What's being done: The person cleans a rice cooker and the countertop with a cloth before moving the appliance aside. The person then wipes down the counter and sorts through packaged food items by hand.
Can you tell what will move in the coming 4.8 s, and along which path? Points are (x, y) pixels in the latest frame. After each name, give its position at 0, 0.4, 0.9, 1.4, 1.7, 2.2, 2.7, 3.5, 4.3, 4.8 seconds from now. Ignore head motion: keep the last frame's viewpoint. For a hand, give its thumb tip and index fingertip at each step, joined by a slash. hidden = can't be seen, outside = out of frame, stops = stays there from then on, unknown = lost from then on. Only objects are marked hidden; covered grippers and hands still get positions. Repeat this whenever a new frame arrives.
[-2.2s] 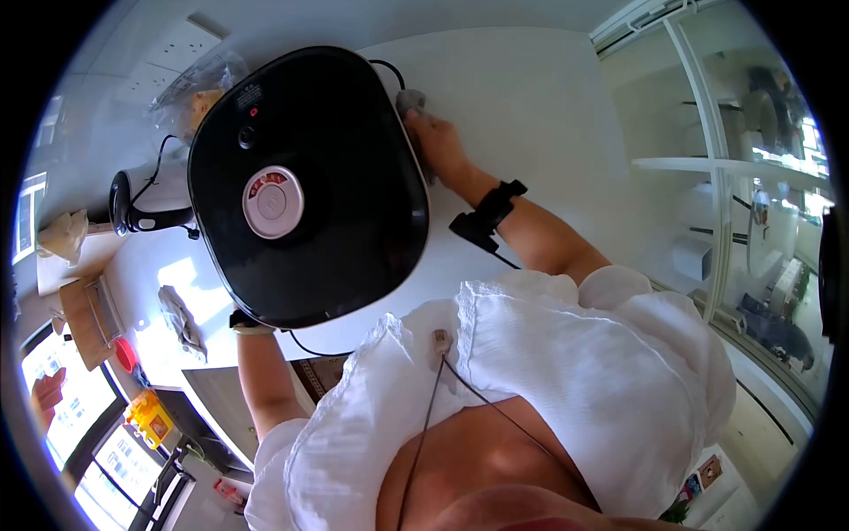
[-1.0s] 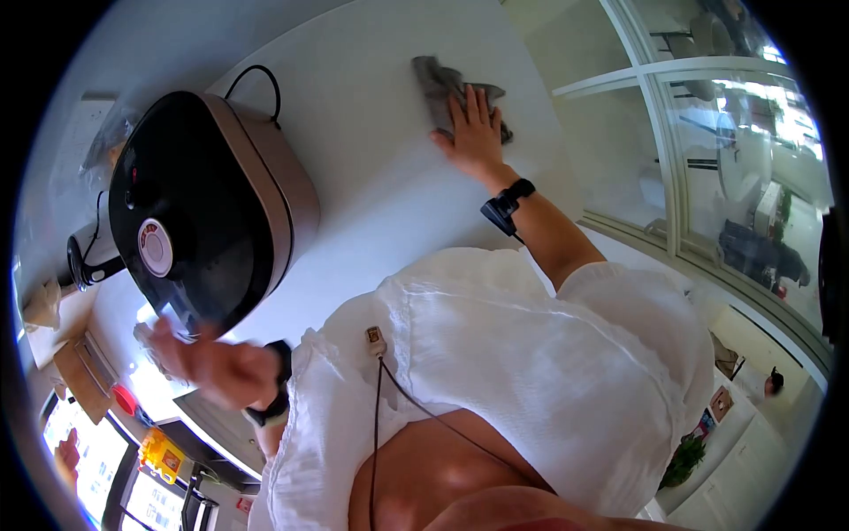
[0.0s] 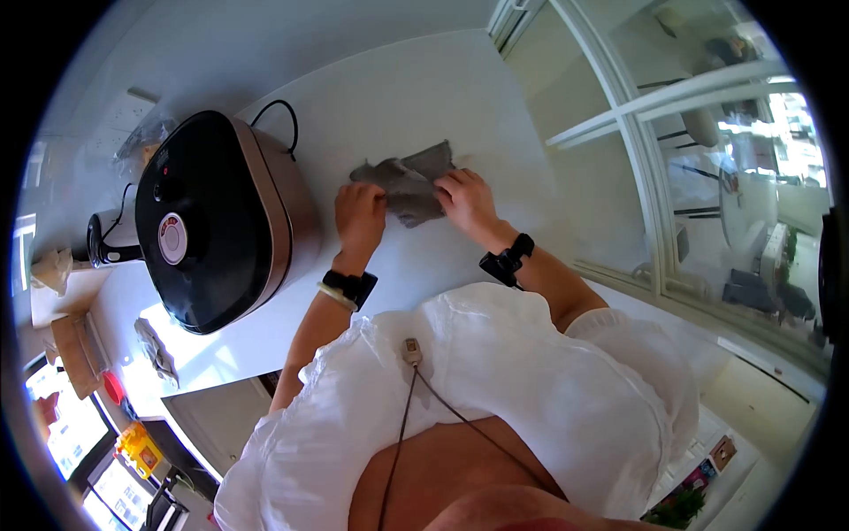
dark grey cloth: (407, 182) (419, 250) (405, 233) (377, 156) (358, 98) (419, 55) (365, 80) (446, 100) (476, 205) (475, 163)
left hand: (379, 201)/(380, 199) (369, 235)/(369, 234) (380, 223)/(379, 203) (397, 198)/(359, 179) (374, 131)/(333, 120) (431, 83)/(390, 57) (376, 112)/(326, 98) (457, 140)/(426, 97) (480, 257)/(459, 202) (485, 208)/(456, 157)
right hand: (439, 193)/(440, 185) (468, 217)/(469, 211) (431, 208)/(425, 185) (374, 184)/(365, 152) (350, 121)/(343, 92) (415, 67)/(425, 41) (358, 100)/(361, 69) (448, 117)/(466, 83) (470, 234)/(484, 186) (473, 183)/(485, 141)

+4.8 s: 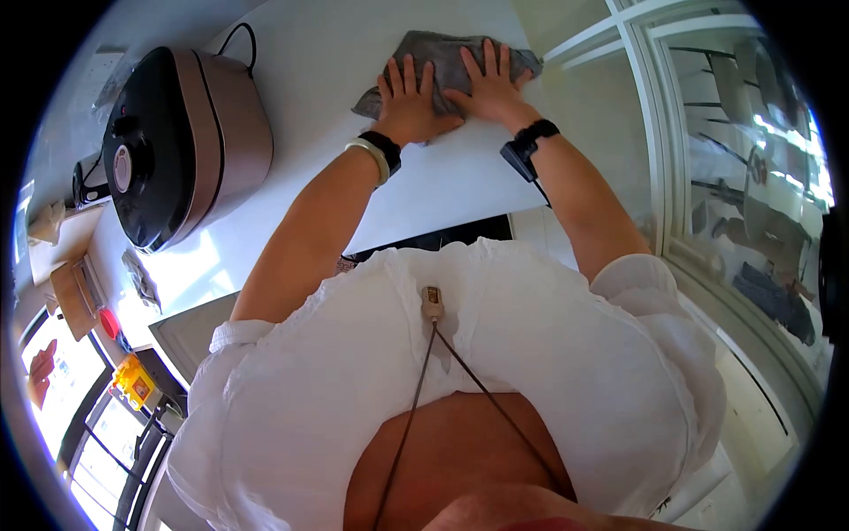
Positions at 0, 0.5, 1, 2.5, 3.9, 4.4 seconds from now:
dark grey cloth: (446, 69) (458, 153) (320, 190) (322, 207) (258, 251) (258, 251)
black and rose-gold rice cooker: (183, 146) (183, 146) (183, 146) (183, 146) (183, 138) (194, 126)
left hand: (458, 121)/(427, 64) (434, 227)/(422, 170) (336, 269)/(297, 244) (297, 276)/(283, 249) (144, 190)/(168, 172) (155, 187)/(179, 172)
right hand: (447, 93)/(465, 50) (442, 198)/(479, 157) (325, 255)/(309, 215) (332, 261)/(309, 237) (244, 79)/(243, 81) (243, 66)/(241, 68)

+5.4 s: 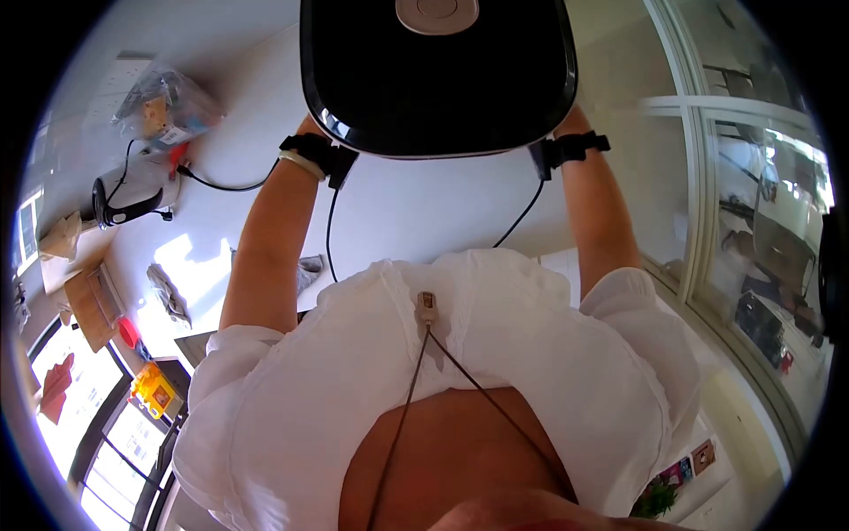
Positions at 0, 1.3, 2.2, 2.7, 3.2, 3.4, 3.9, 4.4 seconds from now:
black and rose-gold rice cooker: (438, 73) (471, 10) (460, 1) stops
black power cord with plug: (232, 187) (232, 187) (305, 129) (331, 153) (282, 143) (270, 123) (357, 60) (330, 32)
left hand: (309, 61)/(345, 55) (357, 27)/(391, 20) (231, 188)/(228, 174) (253, 211)/(256, 197) (200, 229)/(198, 217) (171, 209)/(170, 197) (327, 0)/outside (268, 315)/(262, 298)
right hand: (535, 53)/(523, 50) (592, 43)/(583, 37) (595, 69)/(582, 62) (573, 97)/(562, 93) (493, 167)/(484, 156) (452, 185)/(431, 151) outside outside

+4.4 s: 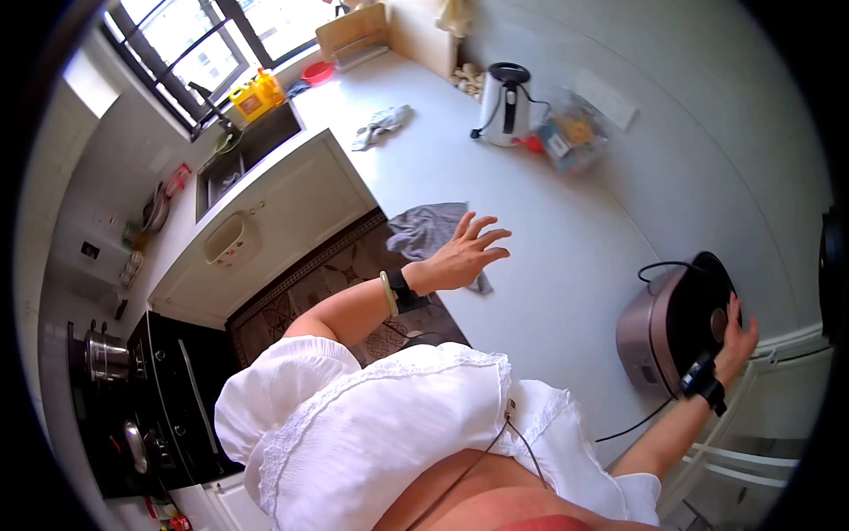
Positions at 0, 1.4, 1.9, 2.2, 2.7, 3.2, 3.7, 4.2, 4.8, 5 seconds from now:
dark grey cloth: (427, 234) (413, 181) (389, 144) (358, 116) (341, 102) (391, 126) (408, 133) stops
light grey cloth: (381, 126) (381, 126) (359, 105) (323, 98) (308, 106) (320, 112) stops
left hand: (482, 259)/(506, 256) (377, 153)/(381, 126) (352, 118)/(361, 111) (319, 109)/(326, 102) (312, 118)/(310, 111) (318, 131)/(318, 119) (323, 111)/(323, 106) (346, 106)/(348, 99) (335, 116)/(337, 110) (342, 113)/(344, 107)
right hand: (747, 312)/(741, 300) (432, 197)/(452, 179) (394, 157)/(410, 139) (359, 125)/(374, 110) (336, 115)/(343, 103) (386, 134)/(397, 123) (531, 176)/(543, 183) (645, 185)/(664, 190) (602, 143)/(606, 150) (605, 156)/(610, 163)

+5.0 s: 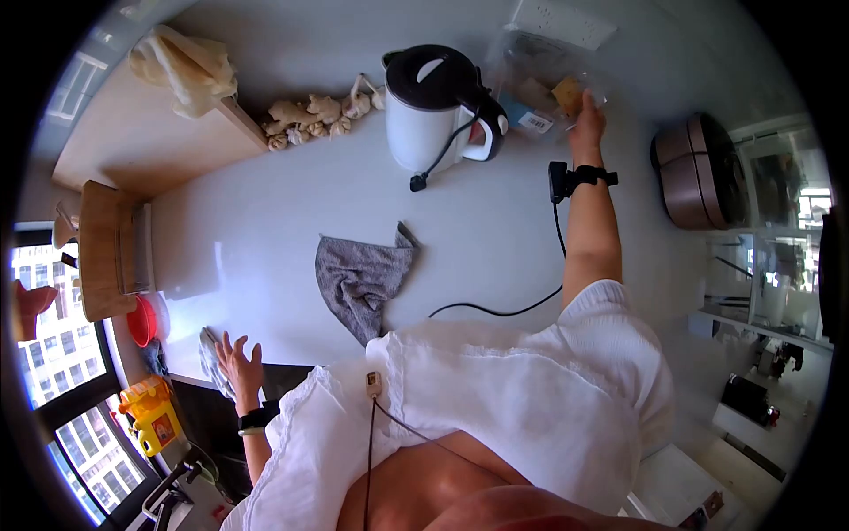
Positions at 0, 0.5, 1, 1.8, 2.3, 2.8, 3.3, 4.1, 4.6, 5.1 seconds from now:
light grey cloth: (214, 358) (214, 358) (214, 358) (214, 358) (214, 358) (214, 358) (214, 358) (209, 366) (191, 391) (151, 397)
clear plastic bag of food packets: (541, 90) (613, 200) (383, 277) (203, 336) (218, 323) (213, 335) (207, 347) (218, 341) (215, 284) (229, 269)
small tan sachet: (568, 94) (661, 199) (524, 197) (235, 294) (223, 301) (176, 313) (192, 311) stops
left hand: (255, 349)/(244, 340) (253, 313)/(244, 299) (256, 337)/(244, 321) (218, 316)/(205, 310) (208, 323)/(203, 320) (170, 327)/(174, 323) (234, 365)/(206, 347) (217, 379)/(199, 379) (146, 376)/(144, 374) (133, 391)/(132, 378)
right hand: (589, 92)/(583, 89) (684, 207)/(675, 198) (526, 195)/(513, 185) (222, 282)/(229, 278) (234, 276)/(238, 275) (246, 306)/(236, 285) (259, 342)/(227, 289) (251, 313)/(250, 301) (282, 231)/(290, 220) (318, 213)/(321, 203)

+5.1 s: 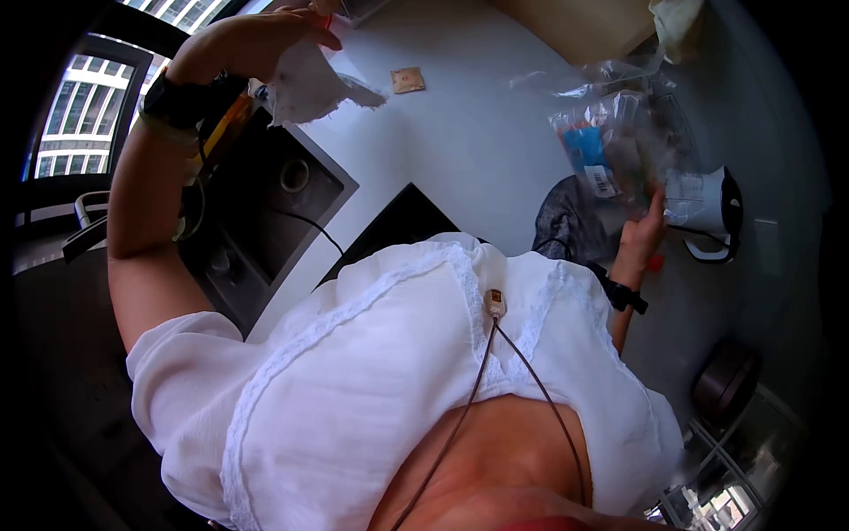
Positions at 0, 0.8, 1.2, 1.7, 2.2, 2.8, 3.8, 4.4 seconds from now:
dark grey cloth: (570, 223) (570, 223) (570, 223) (574, 168) (484, 83) (462, 105) (449, 108) (435, 108)
light grey cloth: (313, 82) (411, 89) (375, 81) stops
clear plastic bag of food packets: (618, 141) (665, 195) (667, 225) (702, 258) (657, 192) (629, 174) (625, 182) (498, 171)
left hand: (300, 51)/(336, 38) (393, 113)/(397, 97) (517, 158)/(520, 131) (553, 128)/(547, 120) (487, 147)/(501, 134) (440, 121)/(432, 116) (492, 155)/(499, 124) (446, 167)/(465, 147)
right hand: (663, 191)/(652, 181) (698, 237)/(690, 224) (702, 272)/(696, 259) (728, 303)/(720, 286) (698, 232)/(689, 218) (674, 211)/(669, 200) (675, 215)/(666, 201) (551, 126)/(528, 137)

